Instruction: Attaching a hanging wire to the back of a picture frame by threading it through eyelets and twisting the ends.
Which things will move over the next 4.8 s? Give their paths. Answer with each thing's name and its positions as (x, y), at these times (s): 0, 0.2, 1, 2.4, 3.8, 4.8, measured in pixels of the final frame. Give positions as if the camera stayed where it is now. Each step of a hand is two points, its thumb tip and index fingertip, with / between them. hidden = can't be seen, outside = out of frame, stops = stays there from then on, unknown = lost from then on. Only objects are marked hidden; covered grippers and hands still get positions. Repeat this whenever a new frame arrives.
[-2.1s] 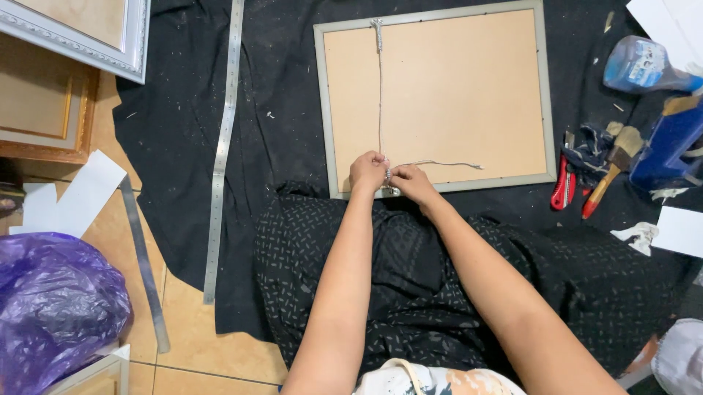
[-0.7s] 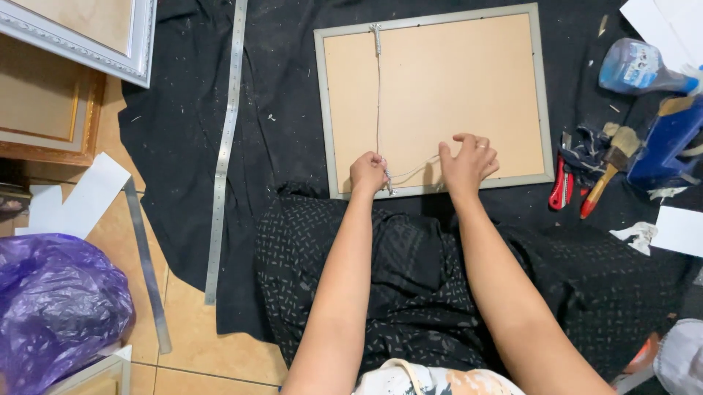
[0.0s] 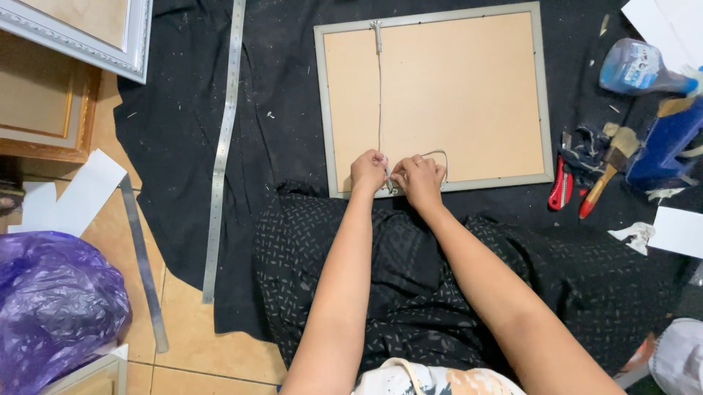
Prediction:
right hand: (393, 178)/(398, 173) (393, 177)/(397, 177) (387, 185)/(394, 184) (423, 147)/(433, 137) (392, 180)/(392, 179) (394, 177)/(396, 180)

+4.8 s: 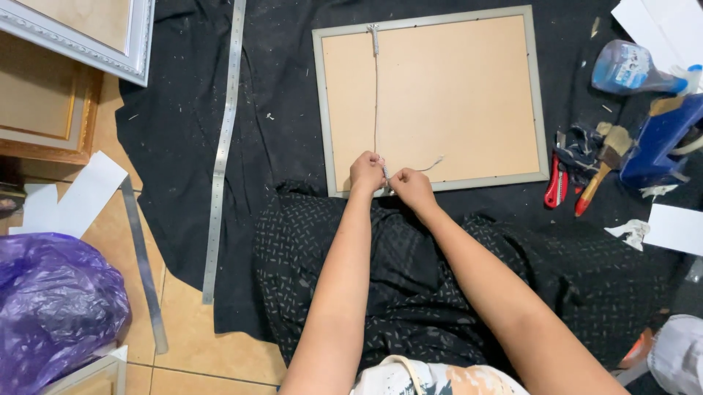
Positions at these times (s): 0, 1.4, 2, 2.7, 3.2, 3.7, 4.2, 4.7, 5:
right hand: (392, 182)/(394, 185) (388, 185)/(389, 184) (383, 183)/(383, 179) (390, 180)/(388, 178) (391, 179)/(392, 180) (382, 191)/(384, 186) (392, 181)/(395, 181) (435, 153)/(443, 146) (390, 179)/(391, 175)

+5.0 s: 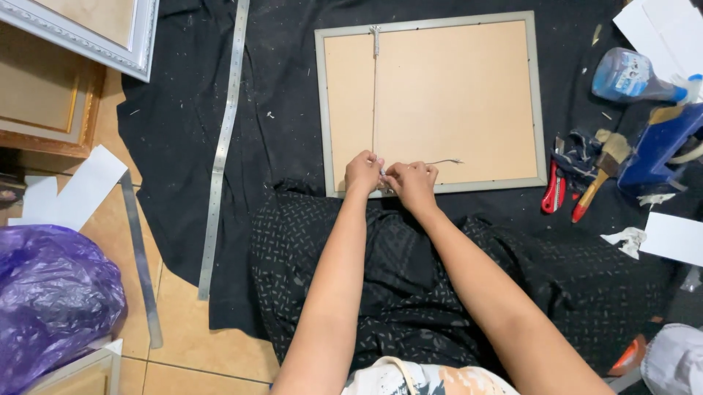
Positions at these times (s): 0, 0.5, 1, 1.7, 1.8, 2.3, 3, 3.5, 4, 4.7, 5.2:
right hand: (388, 179)/(389, 174) (388, 179)/(389, 178) (390, 177)/(393, 175) (388, 187)/(384, 182) (384, 189)/(384, 183) (391, 180)/(393, 179) (391, 177)/(392, 181) (396, 175)/(396, 176) (429, 154)/(430, 164) (424, 160)/(432, 158) (392, 179)/(392, 173)

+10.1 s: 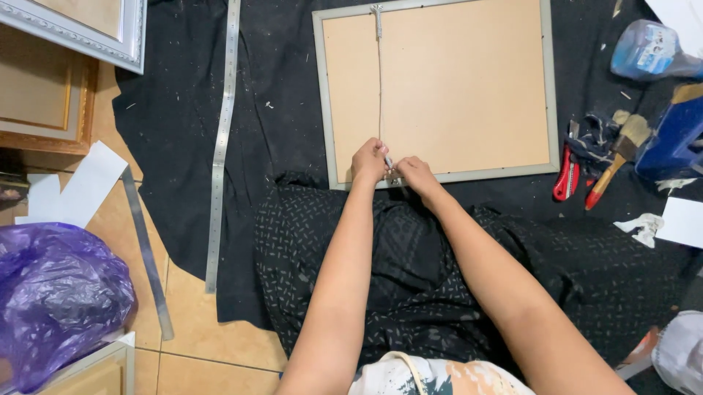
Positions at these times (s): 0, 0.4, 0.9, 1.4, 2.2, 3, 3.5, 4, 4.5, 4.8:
right hand: (394, 168)/(394, 171) (405, 160)/(407, 166) (395, 172)/(399, 169) (396, 170)/(399, 168) (391, 178)/(391, 175) (393, 173)/(397, 176) (411, 156)/(417, 149) (396, 178)/(396, 172) (395, 170)/(395, 168) (395, 172)/(396, 169)

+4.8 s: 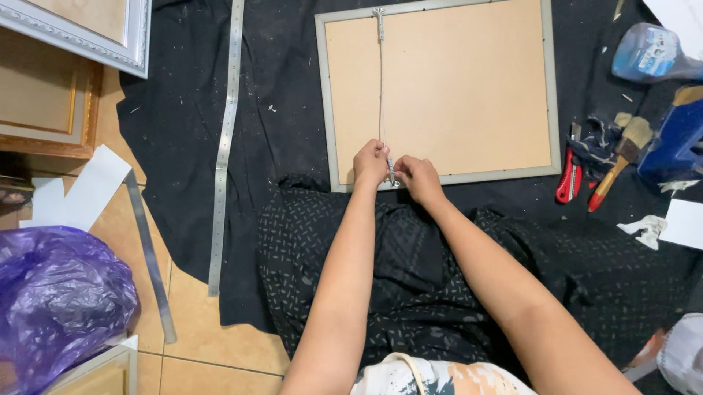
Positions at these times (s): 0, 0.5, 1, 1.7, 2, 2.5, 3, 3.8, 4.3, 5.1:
left hand: (384, 148)/(385, 148) (384, 149)/(385, 149) (386, 149)/(386, 149) (382, 146)/(384, 146) (384, 146)/(385, 146) (387, 145)/(389, 146) (390, 159)/(387, 156) (390, 168)/(383, 165) (385, 159)/(381, 160) (388, 166)/(389, 167)
right hand: (396, 175)/(397, 171) (396, 174)/(395, 174) (385, 184)/(394, 176) (403, 167)/(407, 174) (407, 162)/(413, 155) (394, 174)/(395, 173) (389, 174)/(389, 171) (387, 172)/(387, 167) (387, 167)/(387, 163) (393, 178)/(391, 175)

